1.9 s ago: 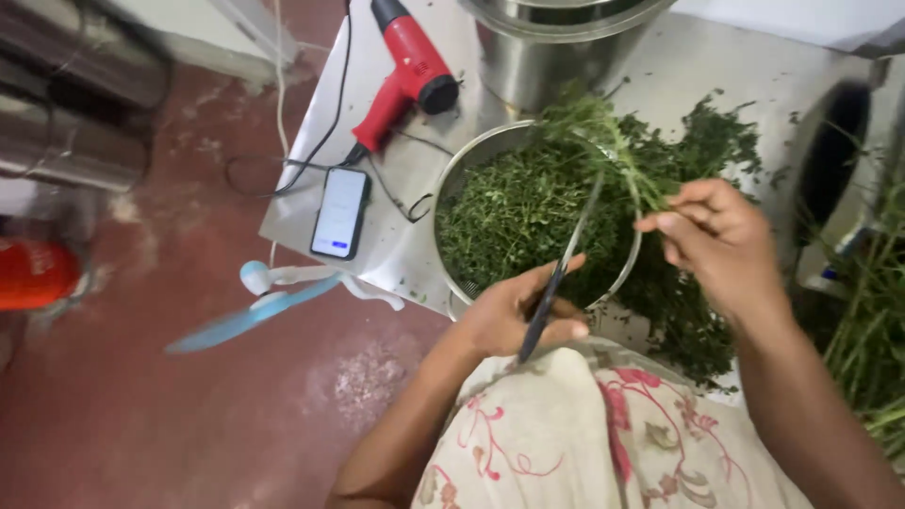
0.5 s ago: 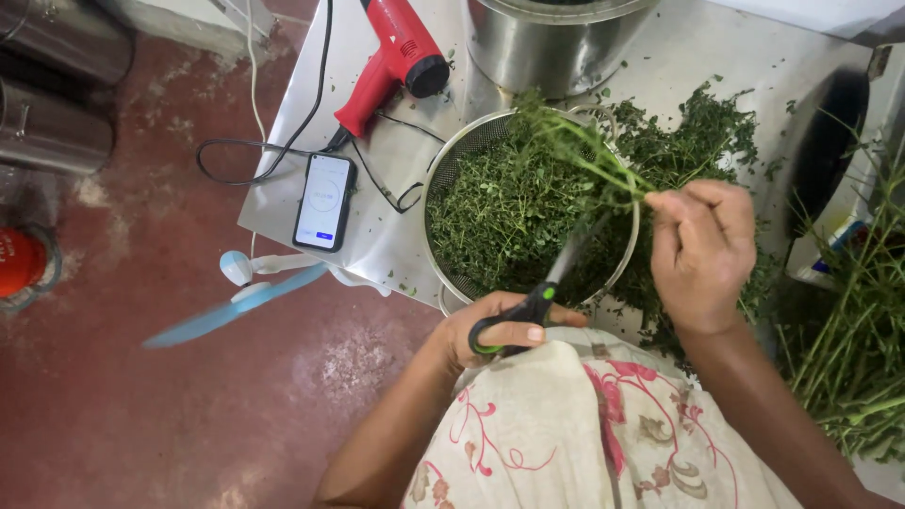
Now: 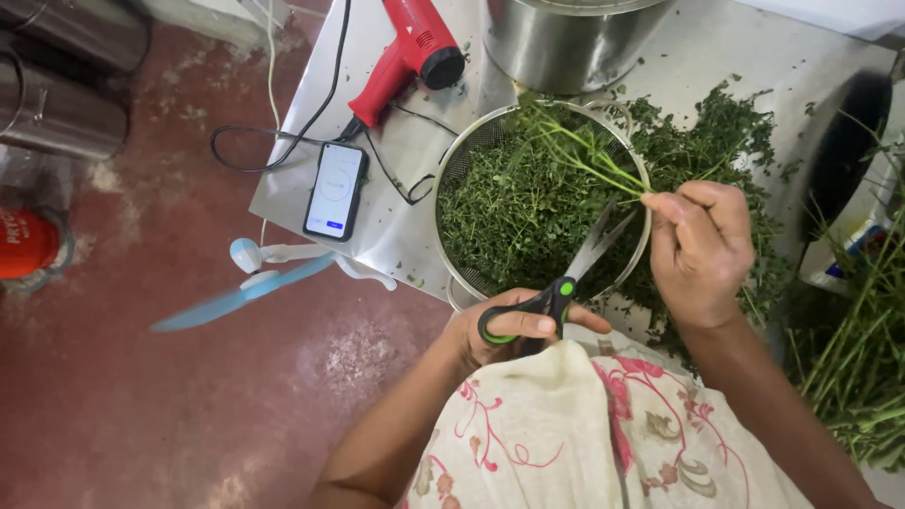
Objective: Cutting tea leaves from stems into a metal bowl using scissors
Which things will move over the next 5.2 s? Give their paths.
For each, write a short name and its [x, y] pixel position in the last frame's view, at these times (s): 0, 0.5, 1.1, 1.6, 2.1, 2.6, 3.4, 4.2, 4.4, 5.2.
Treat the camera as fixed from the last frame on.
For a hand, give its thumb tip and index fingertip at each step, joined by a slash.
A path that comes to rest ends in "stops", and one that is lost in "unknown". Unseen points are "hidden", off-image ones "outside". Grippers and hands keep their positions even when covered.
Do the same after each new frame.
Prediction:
black and green scissors: [563, 288] [562, 281] [567, 281] [565, 276] [563, 277] [565, 272] [566, 269] [546, 274] [569, 294] [554, 274]
forked leafy green sprig: [597, 160] [587, 168] [601, 155] [624, 166] [622, 170] [605, 170] [590, 170] [628, 171] [619, 168] [602, 172]
left hand: [551, 330]/[599, 328] [553, 324]/[598, 311] [574, 326]/[602, 298] [574, 324]/[572, 273] [565, 319]/[564, 257] [565, 309]/[565, 245] [563, 310]/[568, 263] [560, 330]/[591, 291] [567, 352]/[612, 333] [547, 331]/[597, 322]
right hand: [661, 192]/[650, 195] [637, 204]/[632, 202] [631, 216]/[640, 205] [645, 218]/[652, 205] [645, 219]/[651, 210] [640, 223]/[643, 215] [630, 220]/[634, 220] [662, 222]/[654, 206] [653, 218]/[645, 204] [646, 221]/[639, 210]

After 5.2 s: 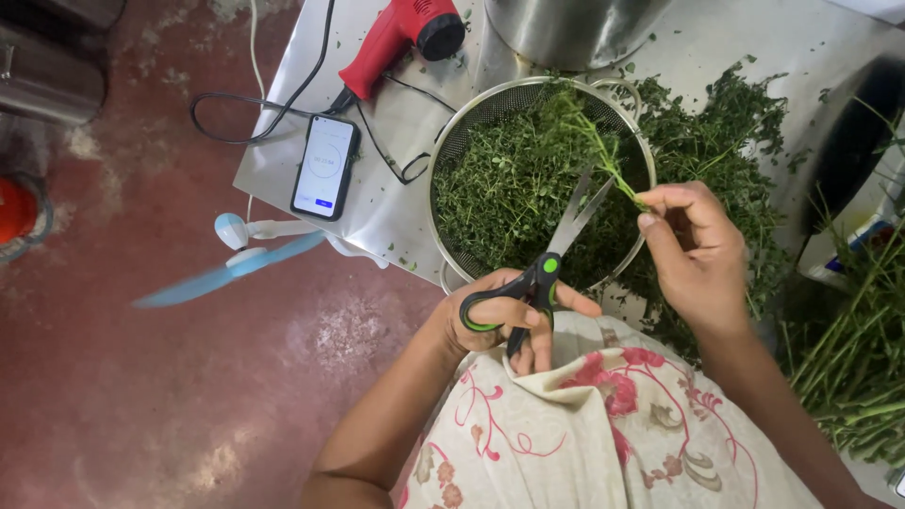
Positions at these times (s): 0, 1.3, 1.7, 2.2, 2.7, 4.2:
black and green scissors: [549, 264] [532, 264] [528, 237] [541, 273] [539, 226] [566, 281]
forked leafy green sprig: [604, 158] [602, 175] [608, 183] [643, 165] [638, 190] [619, 179]
left hand: [539, 324]/[591, 315] [530, 314]/[563, 281] [545, 289]/[561, 272] [540, 328]/[589, 293] [557, 281]/[579, 258] [550, 336]/[603, 334]
right hand: [647, 212]/[641, 200] [669, 222]/[647, 205] [674, 225]/[656, 208] [704, 215]/[694, 202] [699, 227]/[693, 219] [664, 212]/[658, 202]

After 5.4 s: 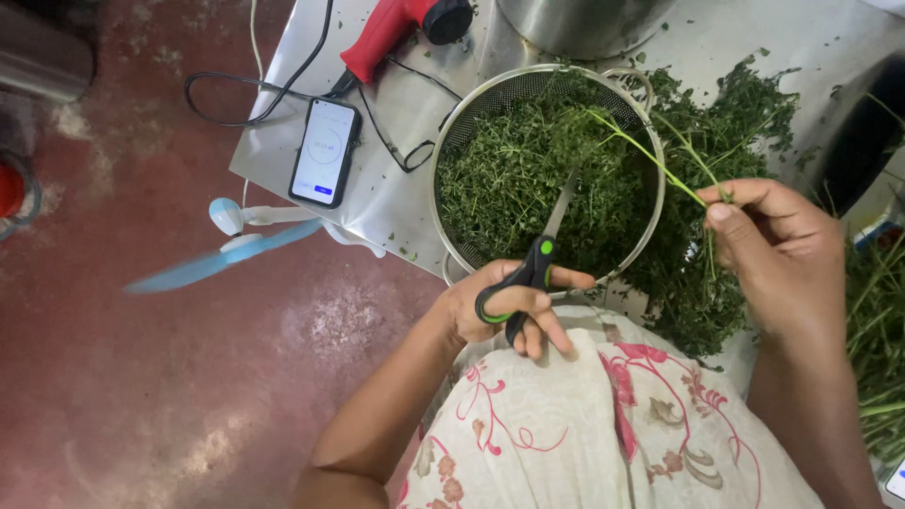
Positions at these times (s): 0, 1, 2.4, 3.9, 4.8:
black and green scissors: [544, 249] [555, 257] [552, 233] [566, 264] [745, 242]
forked leafy green sprig: [662, 167] [654, 197] [670, 217] hidden hidden
left hand: [549, 303]/[589, 288] [535, 321]/[599, 312] [563, 281]/[587, 281] [575, 322]/[609, 278] [765, 277]/[758, 228]
right hand: [716, 202]/[706, 195] [710, 230]/[697, 221] [733, 250]/[721, 243] [800, 277]/[798, 273] unknown

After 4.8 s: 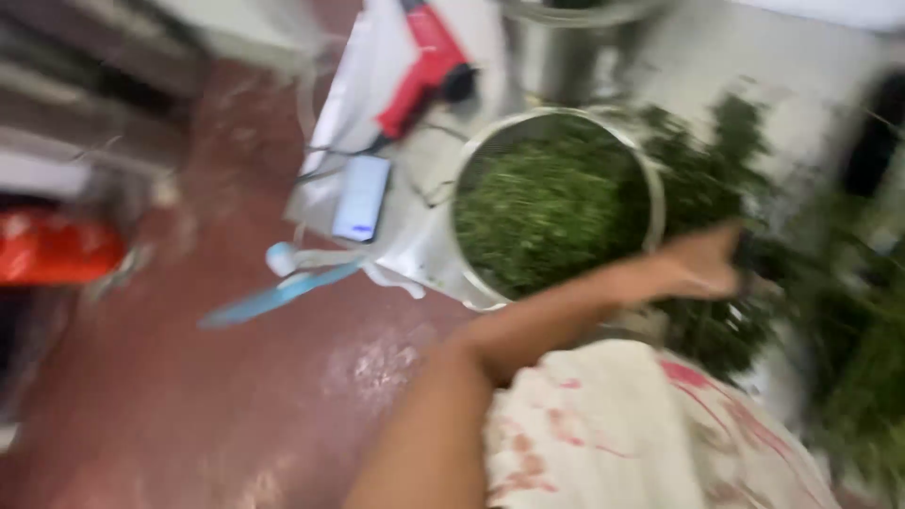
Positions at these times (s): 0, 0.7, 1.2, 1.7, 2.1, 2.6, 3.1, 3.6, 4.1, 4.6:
black and green scissors: [747, 254] [532, 252] [519, 275] [483, 235] [463, 242] [548, 275] [563, 268] [575, 264] [545, 273] [499, 224]
long leafy green sprig: hidden [751, 204] [635, 203] [586, 186] [586, 168] [573, 148] [546, 177] [546, 184] [592, 158] [592, 179]
left hand: [767, 286]/[762, 242] [544, 306]/[591, 259] [532, 331]/[571, 282] [502, 285]/[536, 233] [484, 290]/[511, 234] [521, 328]/[613, 319] [545, 319]/[626, 308] [574, 313]/[623, 303] [534, 321]/[608, 293] [511, 268]/[559, 238]

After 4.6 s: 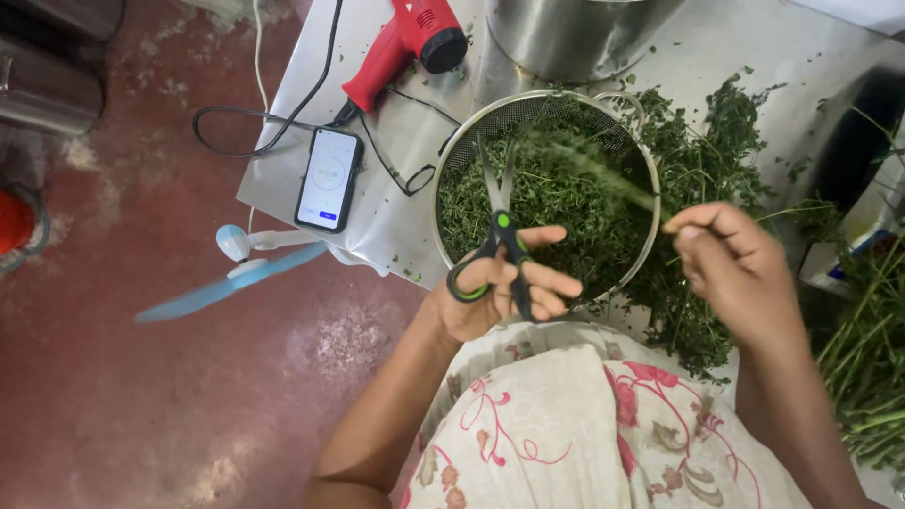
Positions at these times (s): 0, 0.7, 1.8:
black and green scissors: [502, 222] [574, 284] [543, 278]
long leafy green sprig: [601, 173] [602, 168] [643, 163]
left hand: [518, 274]/[565, 238] [554, 348]/[624, 338] [541, 343]/[598, 300]
right hand: [686, 233]/[667, 232] [671, 231]/[651, 240] [703, 223]/[686, 226]

